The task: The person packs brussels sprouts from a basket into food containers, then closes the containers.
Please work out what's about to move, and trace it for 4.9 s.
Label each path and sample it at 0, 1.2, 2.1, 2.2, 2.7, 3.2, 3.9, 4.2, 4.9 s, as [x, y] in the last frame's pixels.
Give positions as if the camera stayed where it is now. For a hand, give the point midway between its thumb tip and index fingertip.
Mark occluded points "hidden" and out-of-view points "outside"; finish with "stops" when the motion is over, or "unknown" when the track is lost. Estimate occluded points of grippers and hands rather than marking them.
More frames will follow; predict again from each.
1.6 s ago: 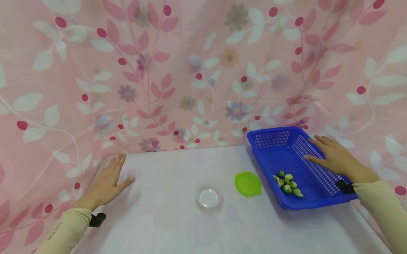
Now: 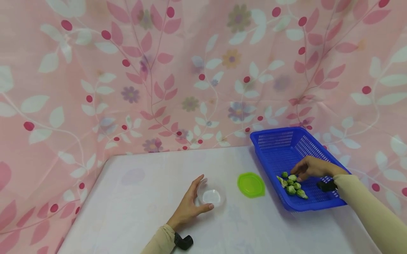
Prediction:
pale green brussels sprout: [293, 178] [293, 177] [293, 167] [292, 166] [283, 159] [270, 156] [242, 167] [232, 171] [215, 180]
right hand: [294, 179] [295, 178] [295, 168] [294, 166] [284, 159] [272, 157] [244, 169] [233, 172] [216, 181]

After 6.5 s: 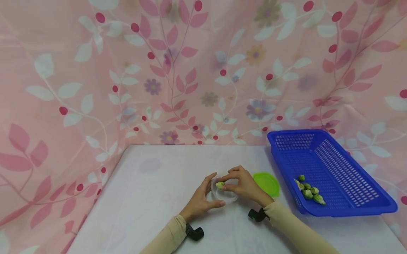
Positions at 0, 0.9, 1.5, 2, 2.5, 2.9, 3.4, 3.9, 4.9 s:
right hand: [220, 185] [221, 191] [220, 189] [221, 190] [240, 175] [274, 155] [297, 168] [302, 177] [300, 179]

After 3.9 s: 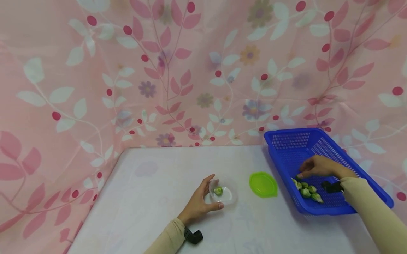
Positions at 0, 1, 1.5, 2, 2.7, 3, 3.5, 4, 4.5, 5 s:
small dark green brussels sprout: [300, 176] [299, 177] [297, 171] [296, 159] [289, 151] [275, 157] [249, 168] [228, 182] [224, 189] [224, 190]
right hand: [300, 176] [298, 178] [295, 173] [294, 161] [289, 151] [276, 157] [249, 168] [226, 184] [222, 191] [222, 192]

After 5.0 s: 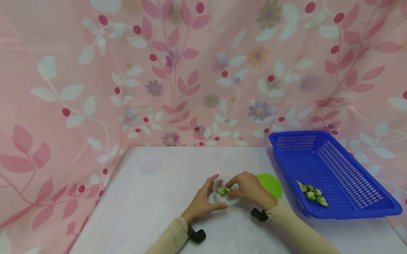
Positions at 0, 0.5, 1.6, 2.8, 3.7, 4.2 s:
right hand: [226, 193] [226, 194] [227, 189] [292, 169] [299, 186] [298, 185]

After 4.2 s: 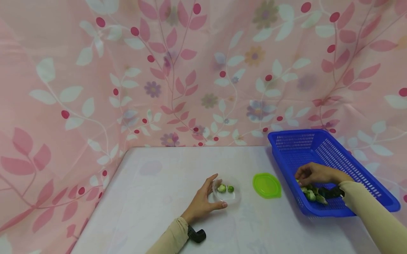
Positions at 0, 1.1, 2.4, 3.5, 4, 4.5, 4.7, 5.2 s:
pointed pale green brussels sprout: [300, 182] [296, 170] [301, 175] [292, 156] [284, 159] [270, 168] [263, 171] [239, 186]
right hand: [298, 184] [296, 172] [303, 176] [293, 158] [285, 160] [270, 169] [263, 172] [237, 187]

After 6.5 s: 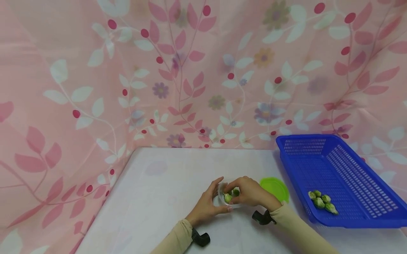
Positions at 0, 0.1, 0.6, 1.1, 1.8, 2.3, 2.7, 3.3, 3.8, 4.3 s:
right hand: [225, 200] [226, 200] [226, 203] [224, 202] [273, 169] [302, 179] [306, 194] [311, 198] [312, 201] [310, 196]

